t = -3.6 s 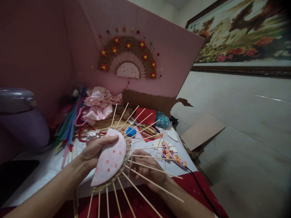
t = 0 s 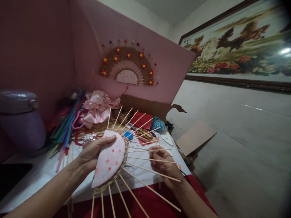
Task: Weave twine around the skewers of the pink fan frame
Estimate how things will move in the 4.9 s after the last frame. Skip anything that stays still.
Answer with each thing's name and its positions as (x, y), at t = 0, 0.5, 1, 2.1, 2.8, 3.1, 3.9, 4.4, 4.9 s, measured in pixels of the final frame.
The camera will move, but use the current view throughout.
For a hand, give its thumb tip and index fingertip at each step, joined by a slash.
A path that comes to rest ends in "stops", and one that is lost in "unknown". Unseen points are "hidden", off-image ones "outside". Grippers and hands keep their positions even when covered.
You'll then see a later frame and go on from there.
pink polka-dot fan frame with skewers: (111, 159) (112, 161) (115, 167) (115, 164) (118, 165) (119, 164) (116, 163) (117, 163) (116, 161)
left hand: (116, 142)/(118, 141) (119, 144)/(122, 145) (124, 147)/(129, 147) (121, 145)/(123, 145) (121, 144)/(124, 144) (121, 142)/(124, 143) (121, 150)/(123, 147) (122, 151)/(124, 148) (120, 148)/(122, 145)
right hand: (154, 153)/(153, 148) (138, 158)/(133, 147) (134, 163)/(134, 160) (129, 156)/(130, 158) (132, 153)/(134, 157) (135, 152)/(136, 156) (145, 158)/(145, 160) (147, 162)/(145, 161) (146, 159)/(145, 157)

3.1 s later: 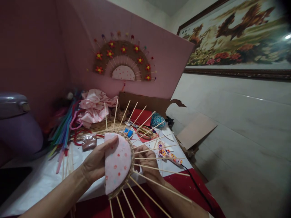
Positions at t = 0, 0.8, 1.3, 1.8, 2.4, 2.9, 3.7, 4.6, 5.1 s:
left hand: (119, 141)/(123, 141) (120, 149)/(122, 146) (121, 150)/(122, 147) (119, 147)/(120, 143) (120, 149)/(121, 146) (121, 150)/(123, 148) (119, 149)/(122, 147) (122, 152)/(125, 150) (122, 148)/(125, 147)
right hand: (134, 150)/(136, 154) (144, 156)/(144, 158) (147, 159)/(145, 158) (146, 156)/(145, 154) (145, 167)/(139, 164) (137, 168)/(134, 164) (142, 172)/(136, 167) (136, 170)/(131, 168) unknown

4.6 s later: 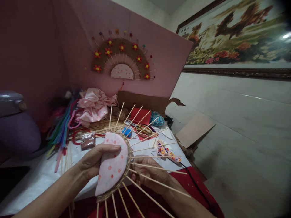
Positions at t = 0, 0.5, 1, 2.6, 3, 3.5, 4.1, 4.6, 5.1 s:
pink polka-dot fan frame with skewers: (114, 163) (115, 162) (115, 162) (116, 164) (117, 160) (120, 154) (121, 152) stops
left hand: (120, 151)/(123, 149) (120, 146)/(123, 145) (121, 144)/(126, 144) (123, 145)/(130, 145) (121, 142)/(123, 141) (121, 141)/(124, 140) (126, 149)/(128, 145) (125, 147)/(128, 144) (125, 147)/(128, 145)

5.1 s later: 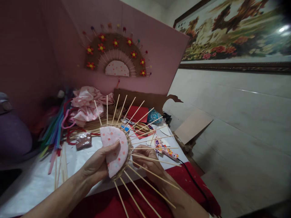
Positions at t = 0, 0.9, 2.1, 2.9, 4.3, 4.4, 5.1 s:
left hand: (121, 145)/(124, 143) (117, 142)/(121, 139) (120, 145)/(125, 142) (121, 147)/(126, 145) (122, 148)/(130, 150) stops
right hand: (134, 156)/(135, 155) (135, 155)/(134, 153) (129, 158)/(125, 158) (129, 157)/(130, 159) (128, 164)/(125, 163) stops

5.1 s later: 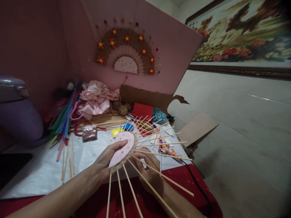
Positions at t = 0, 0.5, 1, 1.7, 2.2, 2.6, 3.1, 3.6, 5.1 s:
pink polka-dot fan frame with skewers: (123, 149) (123, 147) (120, 144) (119, 142) (118, 143) (118, 127) (114, 135) (117, 137) (115, 151)
left hand: (128, 144)/(134, 147) (127, 143)/(132, 147) (125, 138)/(131, 142) (124, 137)/(130, 139) (124, 133)/(129, 139) (111, 136)/(114, 117) (111, 127)/(114, 121) (108, 122)/(109, 120) (112, 123)/(116, 114)
right hand: (135, 160)/(130, 158) (133, 160)/(131, 160) (128, 155)/(131, 156) (129, 149)/(134, 137) (127, 146)/(129, 137) (133, 121)/(138, 119) (117, 122)/(122, 118) (132, 124)/(126, 115) (121, 125)/(117, 120)

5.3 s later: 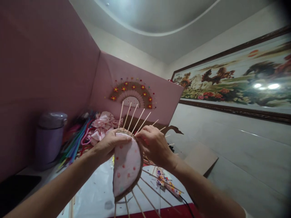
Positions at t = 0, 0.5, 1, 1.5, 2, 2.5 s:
pink polka-dot fan frame with skewers: (128, 163) (128, 174) (128, 187) (131, 189) (131, 189) (137, 189)
left hand: (133, 141)/(133, 138) (141, 158)/(142, 153) (144, 173)/(147, 165) (147, 176)/(149, 166) (150, 177)/(147, 159) (148, 172)/(149, 162)
right hand: (138, 140)/(136, 140) (147, 156)/(145, 157) (149, 175)/(148, 177) (150, 176)/(150, 178) (154, 174)/(154, 178) (154, 174)/(153, 177)

